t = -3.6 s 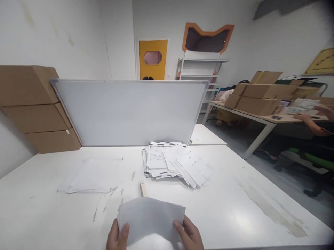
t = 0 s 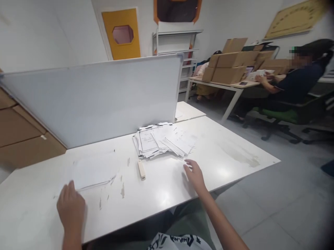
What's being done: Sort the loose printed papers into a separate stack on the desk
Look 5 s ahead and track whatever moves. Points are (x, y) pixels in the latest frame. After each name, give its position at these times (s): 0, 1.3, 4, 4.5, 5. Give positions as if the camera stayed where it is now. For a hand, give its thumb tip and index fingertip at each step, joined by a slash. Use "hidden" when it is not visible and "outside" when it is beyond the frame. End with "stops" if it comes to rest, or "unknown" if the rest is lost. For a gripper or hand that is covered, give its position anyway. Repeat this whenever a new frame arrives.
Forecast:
paper set with printed table: hidden (177, 141) (158, 185) (162, 185) (164, 184)
right hand: (185, 163)/(183, 160) (179, 146)/(182, 142) (169, 181)/(166, 180) (180, 180)/(179, 173) (181, 179)/(180, 172)

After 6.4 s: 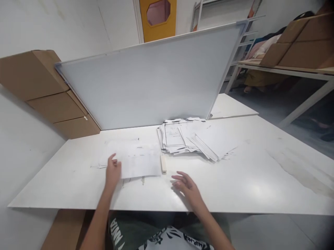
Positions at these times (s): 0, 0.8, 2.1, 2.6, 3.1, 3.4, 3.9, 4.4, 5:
paper set with printed table: (139, 162) (117, 153) stops
plain-backed white paper set: hidden (208, 143) (212, 137) (182, 174) (178, 182) (178, 186) (177, 187) (174, 198) (182, 183)
left hand: (120, 162)/(116, 155) (147, 178)/(148, 165) (145, 175)/(146, 168) (185, 188)/(186, 180) (164, 179)/(162, 178) (158, 179)/(161, 180) (157, 187)/(156, 182) (149, 187)/(140, 176) (161, 179)/(163, 166)
right hand: (178, 182)/(178, 173) (209, 147)/(214, 143) (226, 147)/(225, 143) unknown

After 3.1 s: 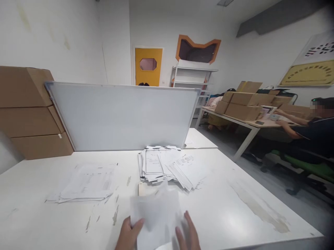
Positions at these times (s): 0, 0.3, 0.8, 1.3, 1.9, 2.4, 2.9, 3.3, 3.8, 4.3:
plain-backed white paper set: (156, 219) (156, 223) (155, 226) (151, 242) (160, 220) (162, 220) (154, 175) (91, 184) stops
left hand: (142, 216)/(139, 215) (135, 216)/(138, 217) (133, 227)/(132, 221) (123, 229)/(113, 213) (138, 217)/(143, 198) (136, 216)/(145, 200) (144, 215)/(146, 196) (142, 218)/(145, 197) (139, 207)/(144, 191) (140, 205)/(145, 190)
right hand: (181, 223)/(187, 212) (182, 217)/(180, 213) (177, 225)/(173, 220) (175, 227)/(174, 234) (182, 219)/(182, 226) (180, 217)/(179, 221) (174, 183)/(173, 181) (109, 183)/(116, 173) (149, 172)/(156, 161) (193, 180)/(198, 177)

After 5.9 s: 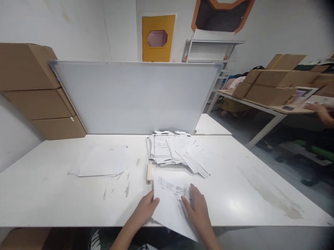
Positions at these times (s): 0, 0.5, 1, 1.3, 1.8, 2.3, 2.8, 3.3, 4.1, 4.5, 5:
paper set with dense printed header: (173, 205) (173, 199) (165, 202) (160, 205) (170, 205) (169, 202) (170, 196) (171, 197) (172, 201) (109, 161) (104, 160)
left hand: (159, 196)/(162, 189) (146, 200)/(149, 192) (142, 207)/(143, 195) (135, 205)/(130, 188) (144, 203)/(147, 189) (143, 192)/(147, 184) (149, 186)/(153, 172) (153, 185)/(154, 174) (146, 192)/(145, 180) (96, 157)/(92, 153) (99, 152)/(91, 139)
right hand: (184, 195)/(191, 184) (196, 199)/(202, 186) (190, 199)/(186, 194) (180, 201)/(175, 198) (191, 200)/(185, 196) (190, 198)/(184, 196) (190, 197)/(186, 195) (190, 198)/(186, 195) (199, 202)/(194, 196) (203, 205)/(198, 202) (202, 166)/(201, 162)

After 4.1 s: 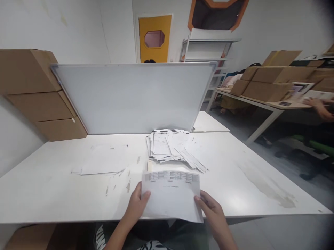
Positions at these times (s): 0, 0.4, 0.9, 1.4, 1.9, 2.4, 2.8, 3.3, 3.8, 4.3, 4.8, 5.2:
paper set with dense printed header: (171, 195) (110, 160) (105, 159) stops
printed form paper set: hidden hidden (191, 154) (201, 151) (198, 166) (158, 187) (158, 194) (159, 194) (164, 201) (163, 197) (161, 187) (162, 186)
left hand: (146, 188)/(145, 177) (97, 157)/(94, 153) (100, 151)/(92, 139) (126, 181)/(131, 176) (138, 186)/(140, 181) (146, 191)/(148, 188) (140, 198)/(138, 192) (136, 190)/(130, 182) (142, 193)/(140, 180) (143, 193)/(141, 180) (160, 163)/(160, 157) (157, 162)/(160, 158)
right hand: (196, 194)/(192, 189) (200, 197)/(196, 195) (200, 161)/(199, 158) (203, 158)/(204, 158) (189, 183)/(188, 177) (178, 195)/(185, 180) (174, 189)/(172, 181) (179, 196)/(175, 191) (184, 205)/(180, 201) (183, 202)/(180, 198) (177, 191)/(174, 189) (176, 189)/(173, 186)

